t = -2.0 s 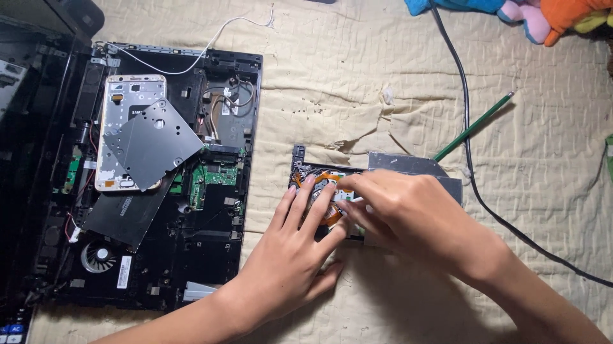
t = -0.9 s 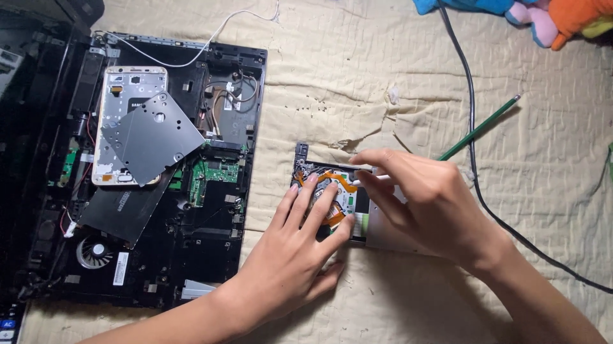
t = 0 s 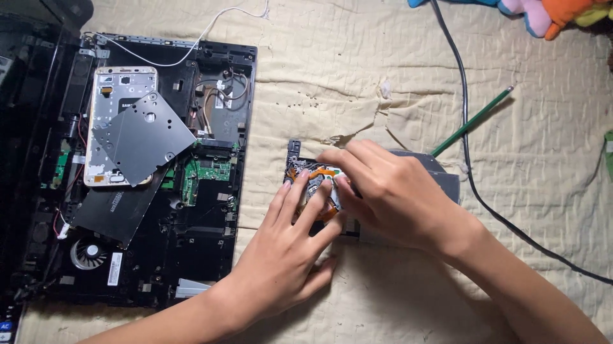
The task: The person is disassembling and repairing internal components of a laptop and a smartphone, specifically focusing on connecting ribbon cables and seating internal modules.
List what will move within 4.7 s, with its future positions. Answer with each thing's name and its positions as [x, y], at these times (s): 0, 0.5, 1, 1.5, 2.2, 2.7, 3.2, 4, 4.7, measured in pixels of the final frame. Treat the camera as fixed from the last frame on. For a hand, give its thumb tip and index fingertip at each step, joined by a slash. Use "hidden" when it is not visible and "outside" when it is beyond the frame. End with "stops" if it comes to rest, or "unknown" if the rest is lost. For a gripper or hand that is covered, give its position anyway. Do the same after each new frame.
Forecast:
small white stick tool: [347, 179] [354, 170] [372, 162] [353, 165] [356, 171] [358, 171] [361, 167] [358, 168] [356, 170]
right hand: [338, 175]/[324, 160] [336, 174]/[333, 159] [349, 163]/[345, 150] [343, 168]/[347, 165] [345, 174]/[334, 151] [347, 174]/[339, 152] [342, 169]/[351, 160] [347, 172]/[339, 157] [342, 175]/[336, 149]

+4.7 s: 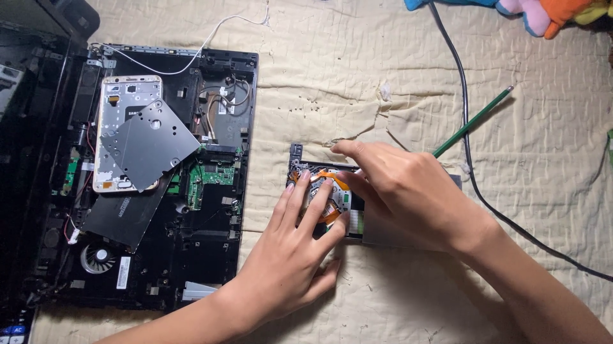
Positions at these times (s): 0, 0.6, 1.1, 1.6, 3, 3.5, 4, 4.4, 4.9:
small white stick tool: [358, 172] [358, 174] [349, 179] [343, 181] [342, 184] stops
right hand: [345, 177]/[338, 152] [352, 178]/[337, 150] [340, 181]/[332, 160] [337, 184]/[325, 167] [338, 185]/[330, 173] [337, 187]/[329, 170] stops

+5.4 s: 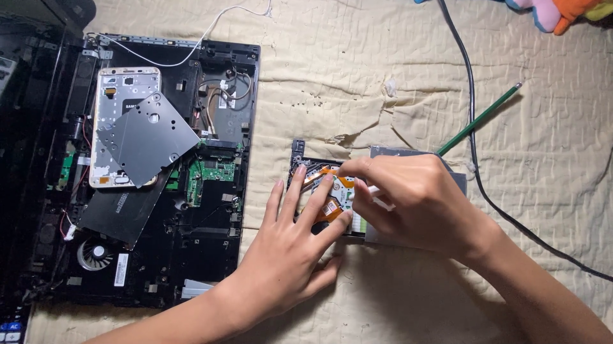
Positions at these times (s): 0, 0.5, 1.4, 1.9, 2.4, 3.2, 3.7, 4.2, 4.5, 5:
small white stick tool: [372, 189] [361, 195] [377, 235] stops
left hand: [342, 264]/[349, 213] [340, 259]/[345, 219] [331, 237]/[354, 214] [337, 238]/[350, 216] stops
right hand: [352, 184]/[343, 176] [346, 193]/[335, 180] [362, 235]/[350, 220] [368, 230]/[367, 226] stops

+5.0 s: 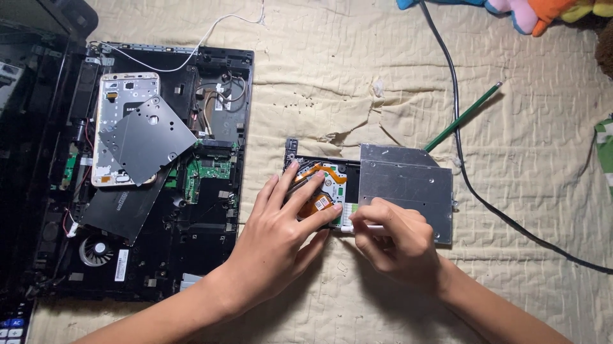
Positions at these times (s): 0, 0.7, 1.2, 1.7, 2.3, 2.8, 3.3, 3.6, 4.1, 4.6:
left hand: [328, 232]/[339, 210] [327, 232]/[339, 210] [318, 230]/[340, 209] [302, 233]/[340, 208] [310, 231]/[340, 209] stops

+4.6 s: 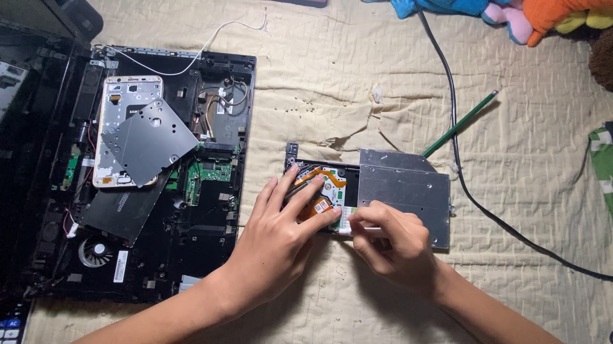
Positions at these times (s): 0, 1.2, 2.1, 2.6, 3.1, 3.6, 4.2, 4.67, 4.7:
small white stick tool: [362, 230] [363, 230] [362, 231] [362, 230] [363, 230] [363, 230] [376, 216] stops
left hand: [313, 233]/[339, 213] [313, 229]/[334, 201] [316, 228]/[334, 198] [317, 228]/[334, 199] [317, 228]/[333, 199] [318, 228]/[333, 198] [315, 230]/[329, 183] [324, 234]/[335, 200] [324, 234]/[336, 201]
right hand: [354, 227]/[356, 222] [354, 227]/[355, 220] [355, 226]/[356, 222] [354, 226]/[354, 221] [354, 227]/[354, 221] [354, 227]/[354, 222] [366, 213]/[367, 202] [359, 217]/[356, 206] [358, 216]/[356, 206]

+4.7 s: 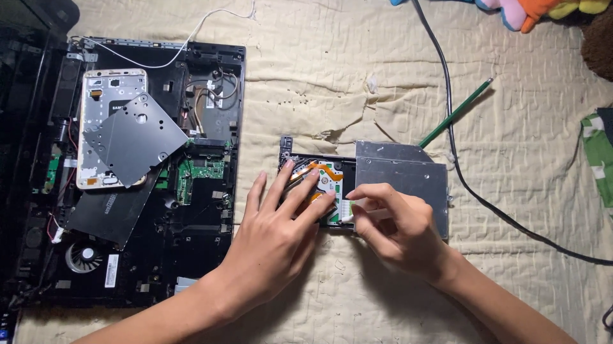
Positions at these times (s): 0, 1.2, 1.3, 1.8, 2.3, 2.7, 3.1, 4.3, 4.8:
small white stick tool: [374, 212] [346, 219] [350, 226] [344, 226] [343, 217] hidden hidden [324, 217] [314, 220]
left hand: [322, 230]/[332, 196] [331, 240]/[335, 199] [331, 240]/[335, 199] [331, 239]/[334, 198] [330, 239]/[333, 199] [322, 241]/[327, 199] [311, 240]/[328, 195] [307, 232]/[305, 156] [306, 230]/[313, 170]
right hand: [356, 211]/[353, 200] [344, 226]/[332, 208] [342, 230]/[334, 214] [343, 229]/[341, 225] [338, 225]/[333, 210] [331, 222]/[338, 218] [336, 226]/[320, 212] [324, 222]/[315, 209] [315, 226]/[310, 214]

